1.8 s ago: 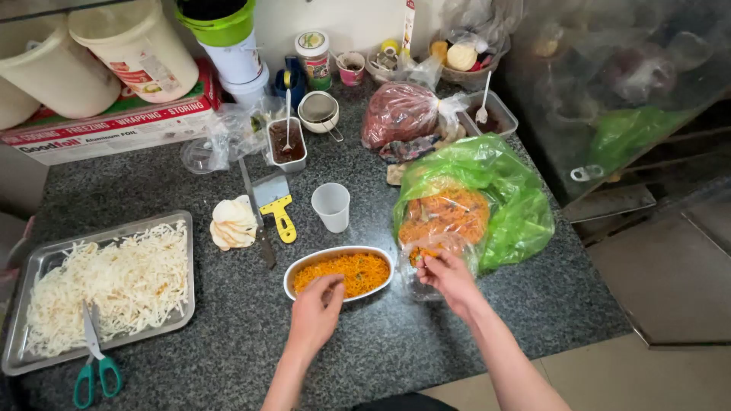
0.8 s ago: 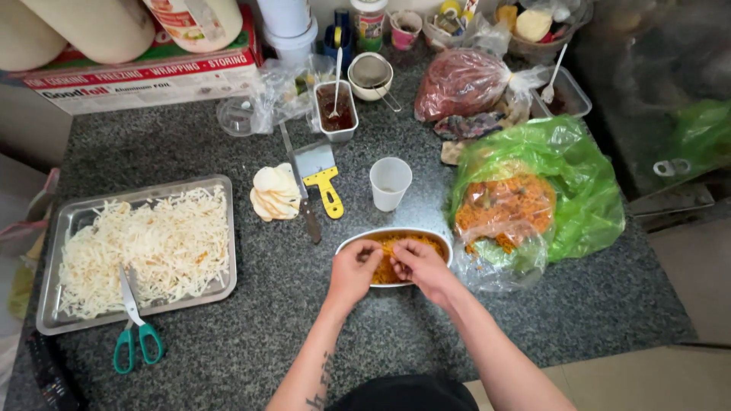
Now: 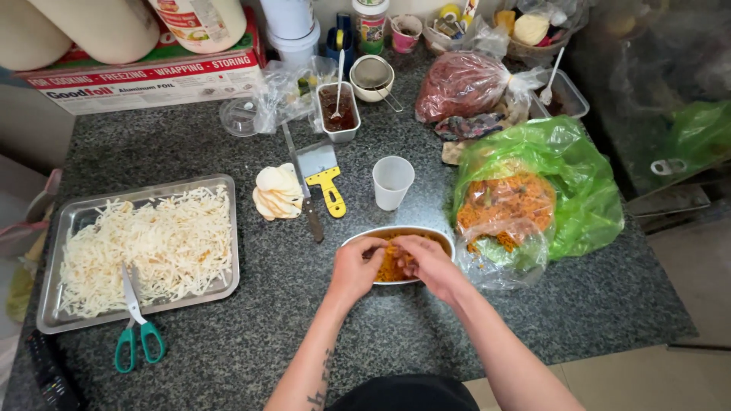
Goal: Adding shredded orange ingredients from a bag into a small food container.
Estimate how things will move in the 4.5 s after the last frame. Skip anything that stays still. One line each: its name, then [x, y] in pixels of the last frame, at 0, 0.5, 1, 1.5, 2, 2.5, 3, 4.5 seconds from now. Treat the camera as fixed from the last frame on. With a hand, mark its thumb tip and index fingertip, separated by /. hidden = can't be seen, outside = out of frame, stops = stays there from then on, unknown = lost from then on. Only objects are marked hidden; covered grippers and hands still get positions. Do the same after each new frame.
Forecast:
clump of shredded orange food: [396, 253] [394, 245] [390, 241] [391, 242] [389, 243] [393, 247] [407, 239] [410, 248]
left hand: [382, 254]/[387, 248] [379, 255]/[382, 248] [385, 249]/[384, 246] [385, 245]/[385, 242] [385, 251]/[382, 247] [386, 253]/[386, 251] [371, 247]/[372, 242] [372, 259]/[373, 256]
right hand: [402, 242]/[394, 242] [400, 242]/[397, 241] [391, 250]/[390, 245] [391, 249]/[391, 243] [390, 249]/[390, 244] [393, 253]/[397, 250] [410, 237]/[406, 233] [411, 250]/[413, 247]

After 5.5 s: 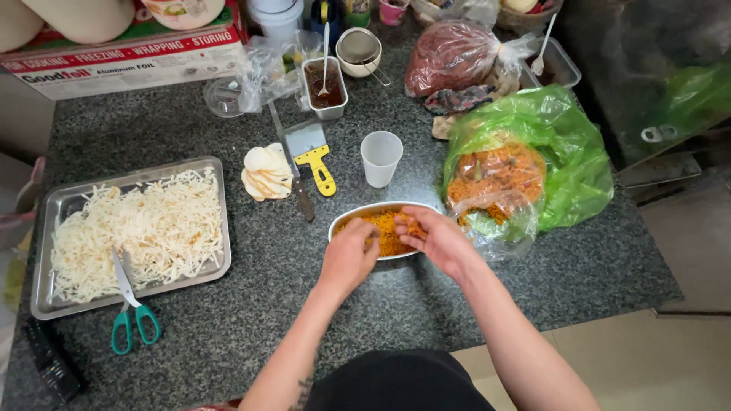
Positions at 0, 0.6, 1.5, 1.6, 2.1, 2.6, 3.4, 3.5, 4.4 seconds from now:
clump of shredded orange food: [404, 227] [390, 224] [384, 220] [384, 221] [394, 216] [386, 219] stops
left hand: [375, 245]/[375, 240] [381, 224]/[383, 220] [380, 227]/[379, 224] [378, 227]/[377, 224] [367, 220]/[369, 219] [383, 229]/[380, 227] [366, 222]/[367, 223] [368, 223]/[368, 224] [375, 226]/[375, 226]
right hand: [418, 212]/[404, 207] [395, 215]/[388, 219] [385, 225]/[383, 219] [386, 225]/[384, 221] [399, 215]/[395, 218] [388, 221]/[386, 221] [396, 219]/[394, 221] [396, 221]/[396, 224] [390, 226]/[387, 226]

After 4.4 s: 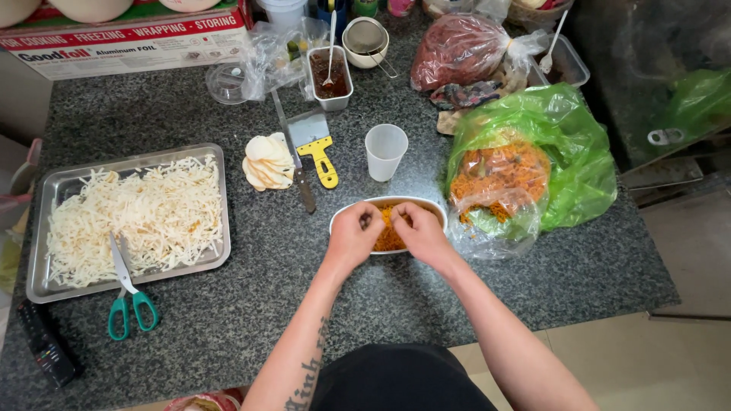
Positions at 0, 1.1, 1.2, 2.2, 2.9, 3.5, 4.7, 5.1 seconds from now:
right hand: [396, 222]/[392, 221] [389, 224]/[391, 226] [396, 222]/[393, 223] [401, 216]/[398, 212] [399, 211]/[391, 201] [399, 214]/[394, 206] [395, 211]/[393, 209] [392, 224]/[390, 217]

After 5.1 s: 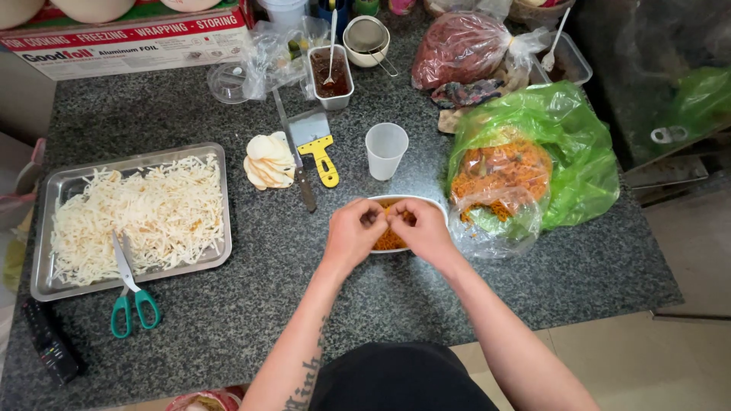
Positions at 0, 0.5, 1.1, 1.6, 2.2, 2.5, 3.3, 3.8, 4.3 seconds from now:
left hand: [385, 220]/[384, 218] [370, 216]/[369, 210] [386, 222]/[384, 217] [387, 224]/[385, 221] [386, 225]/[383, 224] [389, 228]/[385, 226] [372, 221]/[372, 218] [381, 222]/[381, 219] [367, 221]/[367, 223]
right hand: [391, 223]/[390, 217] [406, 217]/[401, 214] [400, 218]/[398, 214] [394, 225]/[395, 220] [394, 226]/[395, 223] [393, 224]/[397, 223] [402, 223]/[407, 223] [389, 225]/[387, 224] [396, 220]/[392, 218]

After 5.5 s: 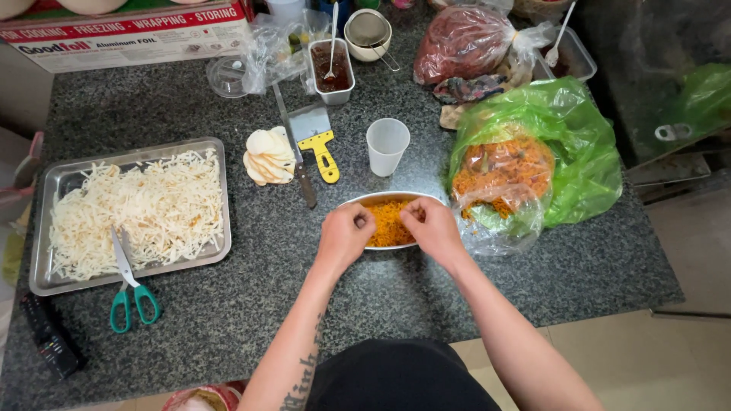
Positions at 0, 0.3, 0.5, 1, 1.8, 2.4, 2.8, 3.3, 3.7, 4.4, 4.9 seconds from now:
left hand: [373, 225]/[371, 225] [370, 222]/[374, 219] [392, 223]/[392, 211] [385, 214]/[386, 213] [376, 214]/[378, 217] [374, 215]/[374, 218] [392, 221]/[394, 209] [380, 220]/[381, 212] [389, 216]/[389, 212] [375, 217]/[377, 210] [381, 210]/[382, 208]
right hand: [403, 218]/[406, 215] [417, 205]/[407, 198] [415, 200]/[402, 192] [404, 204]/[393, 197] [393, 214]/[390, 212] [413, 201]/[401, 200] [402, 204]/[393, 194] [412, 202]/[403, 195] [399, 205]/[393, 200] [402, 217]/[399, 198] [412, 204]/[406, 197]

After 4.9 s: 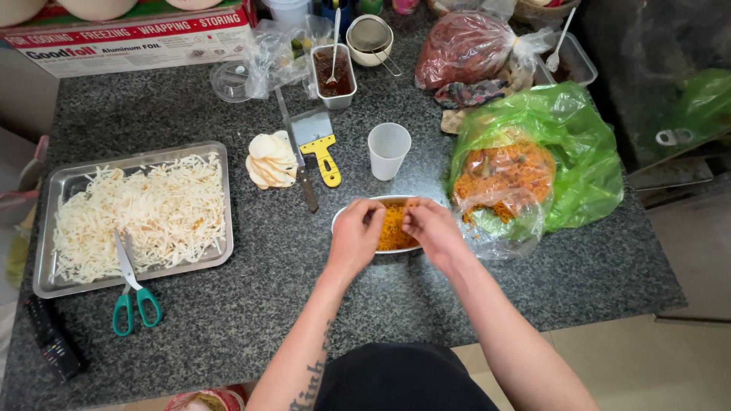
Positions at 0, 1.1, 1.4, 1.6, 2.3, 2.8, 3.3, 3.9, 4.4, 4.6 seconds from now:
clump of shredded orange food: [402, 216] [389, 214] [389, 214] [387, 215] [388, 218] [388, 220] [391, 219] [405, 219] [398, 221] [393, 218]
left hand: [382, 214]/[383, 212] [384, 223]/[384, 219] [383, 222]/[382, 219] [383, 222]/[381, 219] [382, 231]/[380, 229] [382, 233]/[379, 236] [380, 231]/[380, 225] [373, 232]/[371, 226] [393, 233]/[393, 215] [389, 227]/[391, 217]
right hand: [413, 208]/[407, 201] [391, 225]/[391, 223] [391, 225]/[393, 223] [390, 225]/[392, 224] [393, 229]/[392, 223] [390, 232]/[392, 228] [397, 227]/[399, 225] [405, 227]/[408, 221] [401, 226]/[397, 201] [398, 219]/[394, 200]

